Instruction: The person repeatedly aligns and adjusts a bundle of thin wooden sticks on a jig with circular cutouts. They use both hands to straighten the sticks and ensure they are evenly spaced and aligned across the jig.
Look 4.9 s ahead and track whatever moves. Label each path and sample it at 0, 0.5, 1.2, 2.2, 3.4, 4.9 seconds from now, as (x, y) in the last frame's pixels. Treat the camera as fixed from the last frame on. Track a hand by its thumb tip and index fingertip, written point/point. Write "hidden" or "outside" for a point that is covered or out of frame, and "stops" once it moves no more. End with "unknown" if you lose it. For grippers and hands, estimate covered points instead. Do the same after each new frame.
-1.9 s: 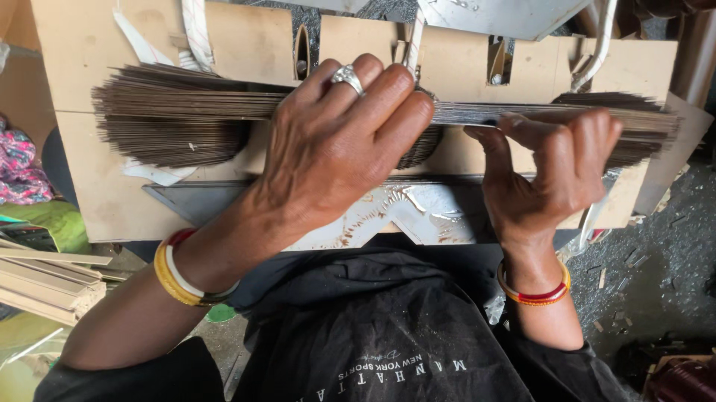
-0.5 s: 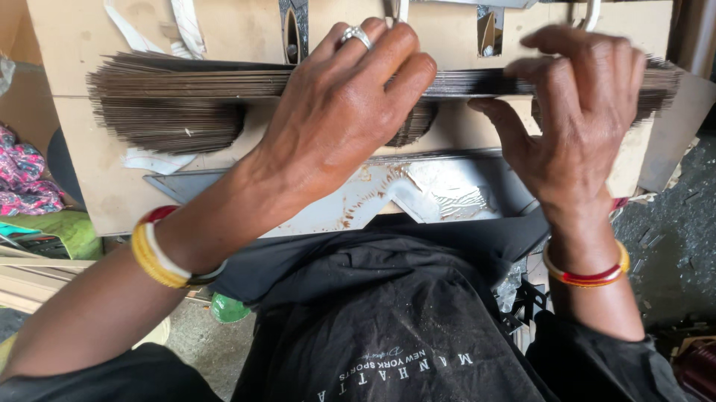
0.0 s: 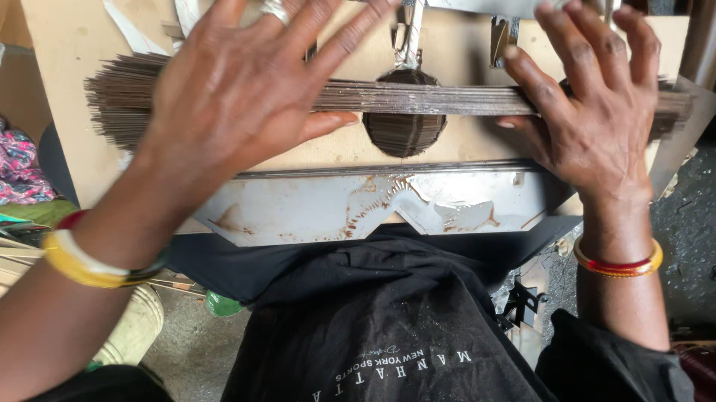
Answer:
thin notched steel sheet: (378, 199) (378, 199) (395, 202) (527, 127) (456, 115) (501, 126)
left hand: (346, 121)/(373, 8) (403, 225)/(404, 145) (365, 231)/(353, 189) (424, 129)/(459, 111) (350, 175)/(368, 136) (447, 136)/(471, 105)
right hand: (493, 119)/(510, 50) (431, 215)/(455, 154) (413, 222)/(443, 180) outside (624, 123)/(632, 114) (622, 132)/(632, 138)

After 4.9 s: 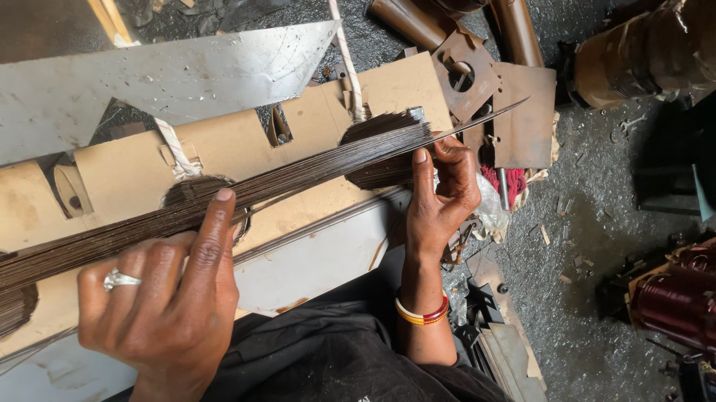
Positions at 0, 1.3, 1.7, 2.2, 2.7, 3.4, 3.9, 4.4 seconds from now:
thin notched steel sheet: (263, 205) (270, 196) (237, 215) (221, 216) (204, 208) (194, 225) hidden hidden
left hand: (226, 229)/(221, 199) (161, 210)/(155, 233) (154, 219)/(146, 246) (146, 216)/(142, 222) (191, 227)/(146, 144) (161, 232)/(135, 156) (176, 230)/(145, 161) (159, 223)/(70, 149)
right hand: (421, 151)/(431, 153) (504, 108)/(510, 105) (481, 119)/(475, 117) (460, 133)/(458, 116) (355, 153)/(290, 158) (338, 175)/(268, 190) (319, 181)/(266, 184) unknown

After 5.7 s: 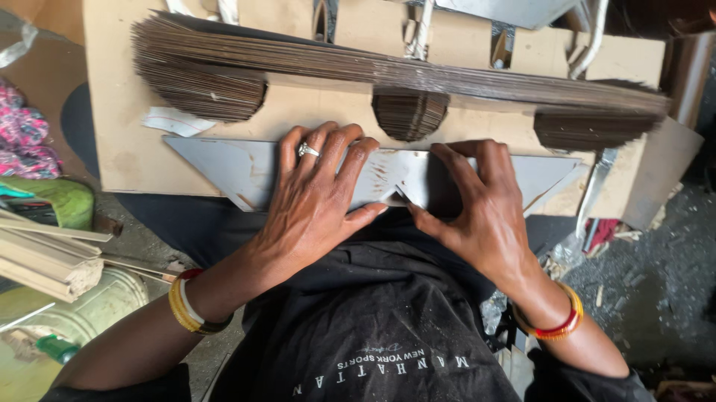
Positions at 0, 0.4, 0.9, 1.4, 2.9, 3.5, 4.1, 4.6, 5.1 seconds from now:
thin notched steel sheet: (386, 173) (383, 191) (378, 98) (388, 80) (405, 86) (414, 90) (407, 97) hidden hidden
left hand: (379, 209)/(370, 146) (368, 192)/(371, 166) (122, 46)/(104, 36) (81, 61)/(80, 46) (399, 72)/(400, 78) (401, 63)/(414, 34) (387, 110)/outside (405, 185)/(431, 100) (376, 208)/(366, 145)
right hand: (416, 215)/(441, 149) (475, 199)/(488, 193) (461, 144)/(468, 136) (465, 110)/(488, 93) (472, 95)/(499, 77) (470, 109)/(500, 68) (491, 113)/(497, 59) (446, 169)/(480, 106) (414, 206)/(435, 147)

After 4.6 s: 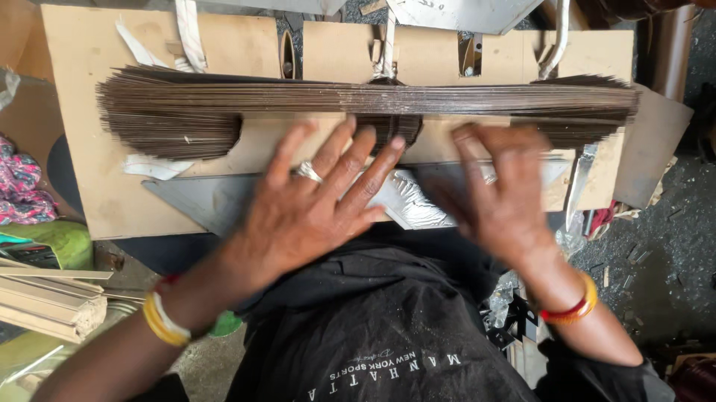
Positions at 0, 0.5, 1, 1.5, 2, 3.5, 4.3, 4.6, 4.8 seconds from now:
thin notched steel sheet: (380, 192) (376, 191) (367, 214) (420, 151) (411, 132) (379, 121) (375, 133) hidden hidden
left hand: (385, 201)/(397, 122) (362, 225)/(344, 166) (311, 216)/(332, 193) (419, 140)/(463, 121) (440, 126)/(489, 95) (374, 101)/(401, 52) (368, 137)/(389, 42) (368, 128)/(396, 41) (359, 120)/(380, 35)
right hand: (425, 180)/(448, 120) (398, 219)/(411, 161) (518, 214)/(512, 194) (678, 106)/(676, 100) (688, 118)/(682, 103) (581, 135)/(623, 70) (466, 173)/(466, 95) (461, 161)/(458, 77) (457, 160)/(452, 77)

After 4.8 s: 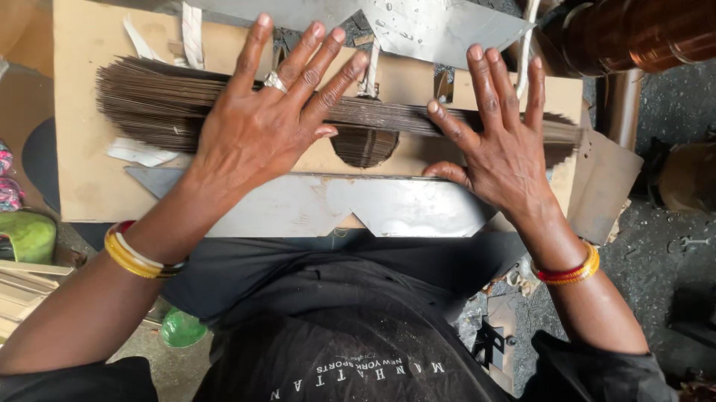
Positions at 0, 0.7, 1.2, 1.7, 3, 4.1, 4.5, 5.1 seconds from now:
thin notched steel sheet: (349, 199) (349, 199) (346, 196) (357, 211) (349, 129) (349, 135) (349, 134) hidden
left hand: (338, 133)/(360, 58) (340, 229)/(333, 162) (339, 232)/(329, 169) (327, 219)/(329, 195) (146, 125)/(129, 98) (339, 118)/(338, 120) (314, 131)/(340, 55) (343, 162)/(365, 105)
right hand: (426, 178)/(423, 103) (371, 239)/(392, 172) (376, 236)/(391, 172) (419, 218)/(435, 207) (421, 144)/(446, 133) (416, 147)/(441, 148) (438, 161)/(464, 97) (420, 169)/(456, 113)

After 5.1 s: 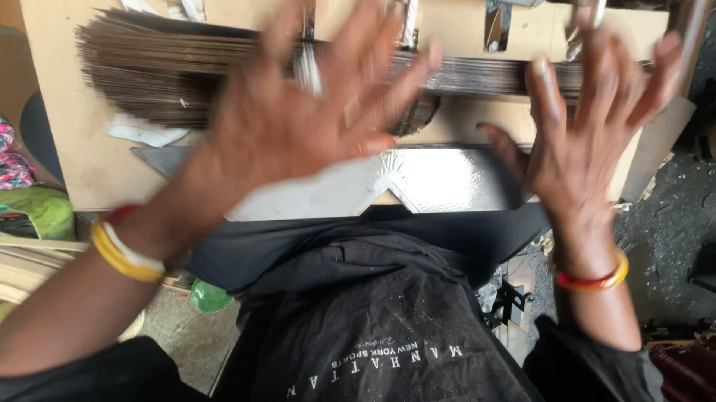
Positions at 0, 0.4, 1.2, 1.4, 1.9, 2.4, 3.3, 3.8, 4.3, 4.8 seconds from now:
thin notched steel sheet: (383, 175) (383, 171) (424, 169) (477, 127) (485, 118) (490, 105) (406, 92) (399, 97) (398, 98) (396, 90)
left hand: (383, 130)/(419, 59) (364, 212)/(354, 142) (340, 180)/(366, 160) (391, 147)/(417, 121) (429, 116)/(463, 96) (447, 107)/(465, 97) (397, 77)/(401, 81) (394, 83)/(400, 83) (385, 93)/(395, 92) (392, 80)/(395, 86)
right hand: (469, 133)/(522, 62) (408, 204)/(429, 141) (622, 166)/(610, 164) (708, 93)/(696, 95) (699, 111)/(703, 104) (705, 106)/(707, 94) (653, 93)/(649, 77) (645, 102)/(635, 88) stops

